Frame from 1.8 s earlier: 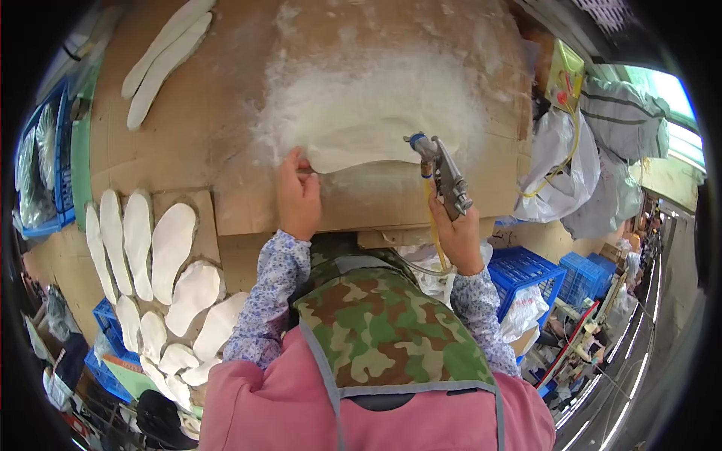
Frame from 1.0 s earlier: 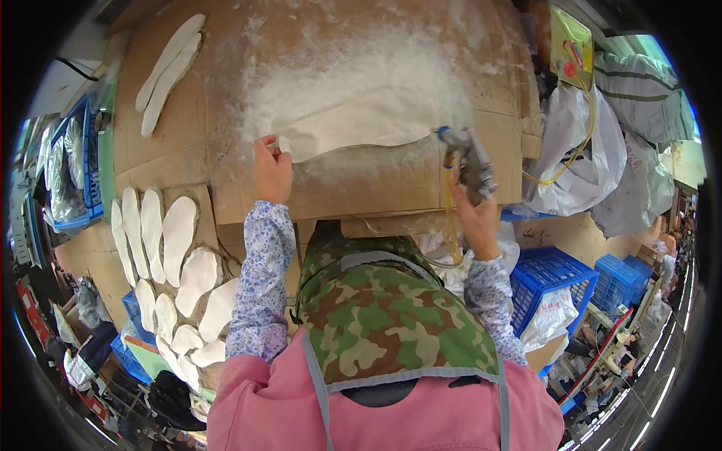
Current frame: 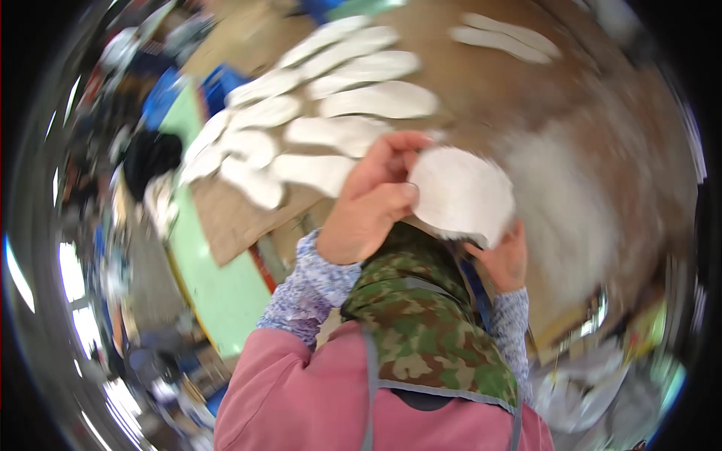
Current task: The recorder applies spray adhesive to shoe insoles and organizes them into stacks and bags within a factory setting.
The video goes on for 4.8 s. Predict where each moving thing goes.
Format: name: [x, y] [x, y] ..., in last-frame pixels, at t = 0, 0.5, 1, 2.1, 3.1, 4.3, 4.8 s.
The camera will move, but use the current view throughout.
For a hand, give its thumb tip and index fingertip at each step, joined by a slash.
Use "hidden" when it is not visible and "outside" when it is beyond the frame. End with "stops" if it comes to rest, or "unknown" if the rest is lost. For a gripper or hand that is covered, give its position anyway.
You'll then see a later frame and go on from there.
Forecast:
white shoe insole: [460, 195] [233, 199] [210, 194] [205, 189] stops
off-white shoe insole: [500, 43] [500, 43] [500, 43] [502, 44] [569, 164] [573, 238] [569, 225]
metal spray gun: [589, 319] [589, 319] [589, 319] [589, 319] [589, 319] [601, 338] [565, 285]
left hand: [415, 190]/[424, 137] [193, 207]/[187, 194] [188, 201]/[181, 195] [463, 32]/[467, 25] [573, 125]/[567, 122] [537, 250]/[557, 248] [499, 154]/[499, 150]
right hand: [521, 222]/[492, 206] [271, 182]/[266, 181] [220, 184]/[221, 179] [475, 193]/[477, 186] [569, 225]/[565, 212] [572, 348]/[586, 334] [543, 306]/[550, 295]

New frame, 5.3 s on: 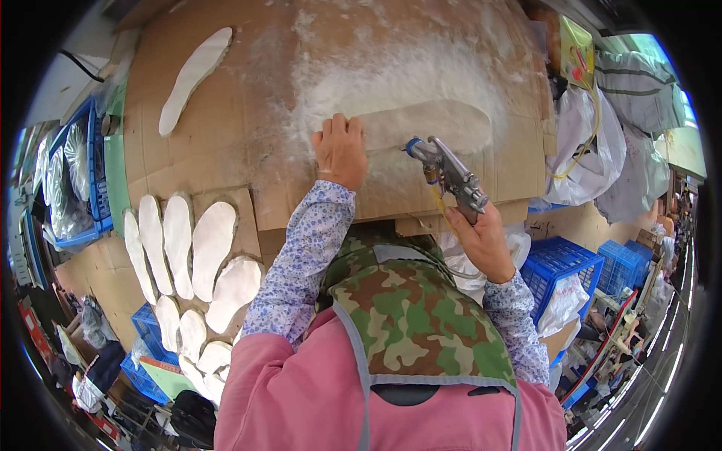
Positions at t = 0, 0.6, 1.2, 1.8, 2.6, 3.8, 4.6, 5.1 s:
off-white shoe insole: [415, 126] [420, 125] [428, 123] [431, 122] [439, 121] [416, 121] [420, 125] [413, 125]
metal spray gun: [451, 176] [448, 173] [442, 177] [441, 169] [512, 177] [401, 183] [532, 127] [528, 119]
left hand: [359, 136]/[357, 130] [351, 141]/[352, 130] [320, 129]/[324, 112] [367, 167]/[391, 143] [359, 170]/[385, 146] [333, 194]/[344, 172] [339, 152]/[319, 131] [333, 148]/[315, 134]
right hand: [452, 213]/[453, 198] [449, 211]/[447, 193] [446, 211]/[447, 185] [448, 202]/[452, 179] [501, 200]/[508, 190] [414, 218]/[415, 189] [533, 140]/[528, 142] [488, 111]/[481, 107]

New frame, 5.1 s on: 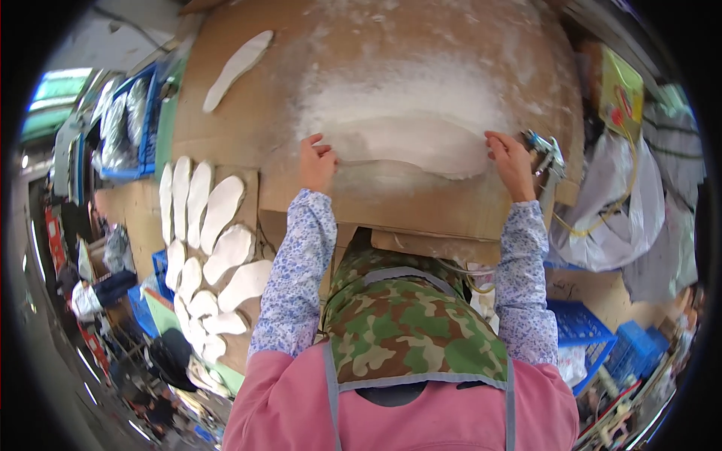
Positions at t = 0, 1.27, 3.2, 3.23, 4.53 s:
off-white shoe insole: [406, 143] [185, 406] [179, 354] [179, 354] hidden
white shoe insole: [237, 68] [237, 68] [236, 76] [244, 73] [415, 151]
left hand: [330, 152]/[319, 137] [196, 411]/[189, 397] [211, 116]/[208, 113] [214, 111]/[211, 109] [333, 162]/[323, 133]
right hand: [493, 140]/[489, 135] [237, 338]/[257, 344] [277, 245]/[275, 235] [284, 240]/[281, 230] [533, 185]/[547, 178]

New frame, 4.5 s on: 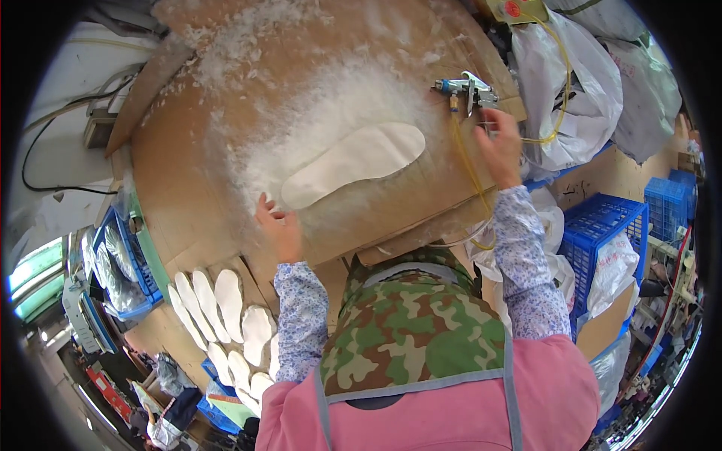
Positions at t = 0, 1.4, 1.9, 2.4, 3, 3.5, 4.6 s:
metal spray gun: [472, 94] [464, 165] [453, 176] [449, 177] [376, 196] [311, 220] [367, 192]
left hand: [291, 214]/[269, 194] [384, 189]/[394, 163] [374, 205]/[381, 176] [363, 210]/[365, 179] [327, 224]/[318, 196] [321, 232]/[311, 207] [298, 211]/[290, 193]
right hand: [474, 127]/[482, 111] [460, 202]/[460, 178] [451, 211]/[452, 197] [450, 210]/[453, 197] [392, 220]/[394, 207] [341, 239]/[340, 222] [390, 217]/[392, 204]

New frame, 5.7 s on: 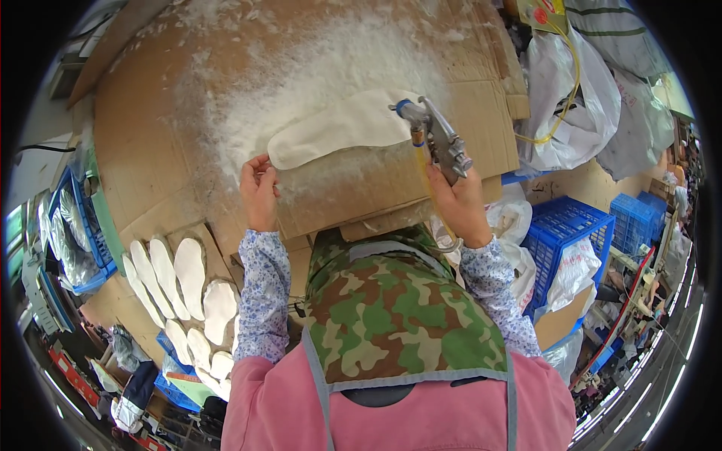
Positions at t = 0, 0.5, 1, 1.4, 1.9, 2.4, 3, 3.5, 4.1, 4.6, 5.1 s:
white shoe insole: hidden hidden hidden [254, 397] [254, 397] [254, 397] [254, 397] [254, 397] [254, 397] [258, 396] [260, 412]
off-white shoe insole: hidden hidden hidden [277, 398] [277, 398] [277, 398] [277, 398] [277, 398] [277, 398] [282, 396] [281, 413]
white shoe insole: [343, 127] [343, 127] [306, 190] [219, 335] [284, 350] [299, 422] [298, 398] [297, 397] [297, 397] [305, 395] [301, 411]
metal spray gun: [439, 138] [523, 125] [479, 52] [468, 74] hidden hidden hidden hidden hidden hidden hidden
cardboard sheet with white insoles: [192, 316] [192, 316] [192, 316] [192, 316] [192, 316] [192, 316] [192, 316] [192, 316] [232, 357] stops
left hand: [270, 168]/[267, 157] [264, 165]/[256, 154] [225, 252]/[198, 190] [216, 394]/[186, 365] [298, 425]/[282, 418] [310, 436]/[301, 430] [301, 417]/[294, 413] [311, 408]/[309, 409] [321, 397]/[323, 396] [320, 403]/[313, 398] [331, 410]/[323, 406]
right hand: [432, 168]/[435, 158] [497, 146]/[489, 146] [497, 66]/[503, 66] [320, 186]/[301, 195] [253, 309]/[254, 322] [279, 374]/[294, 377] [280, 379]/[283, 373] [285, 346]/[288, 342] [267, 320]/[264, 319] [285, 318]/[278, 316] [193, 240]/[195, 245]

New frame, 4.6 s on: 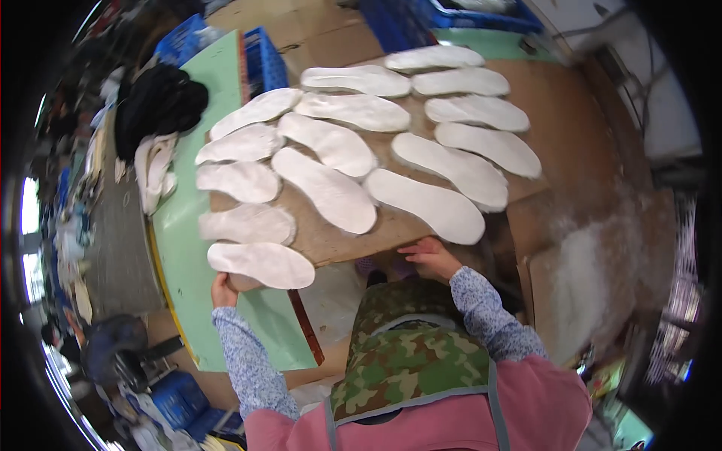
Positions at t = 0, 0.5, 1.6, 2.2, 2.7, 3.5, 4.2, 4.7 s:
white shoe insole: [238, 180] [232, 190] [236, 355] [247, 394] [279, 422] outside outside outside
off-white shoe insole: [247, 224] [247, 235] [271, 379] [279, 412] [316, 433] outside outside outside
white shoe insole: [261, 264] [268, 278] [307, 397] [315, 422] [348, 436] outside outside outside
cardboard sheet with white insoles: [367, 169] [365, 167] [316, 247] [299, 269] [300, 312] [296, 391] [261, 419] [256, 416]
left hand: [221, 273]/[224, 261] [224, 298]/[222, 282] [306, 419]/[296, 407] [339, 439]/[330, 430] [367, 448]/[353, 442] outside outside outside
right hand: [415, 250]/[409, 239] [522, 173]/[501, 162] [445, 140]/[422, 144] [373, 86]/[357, 102] [302, 129]/[297, 134] [264, 225]/[256, 228] [207, 297]/[203, 303] [200, 302]/[197, 307]

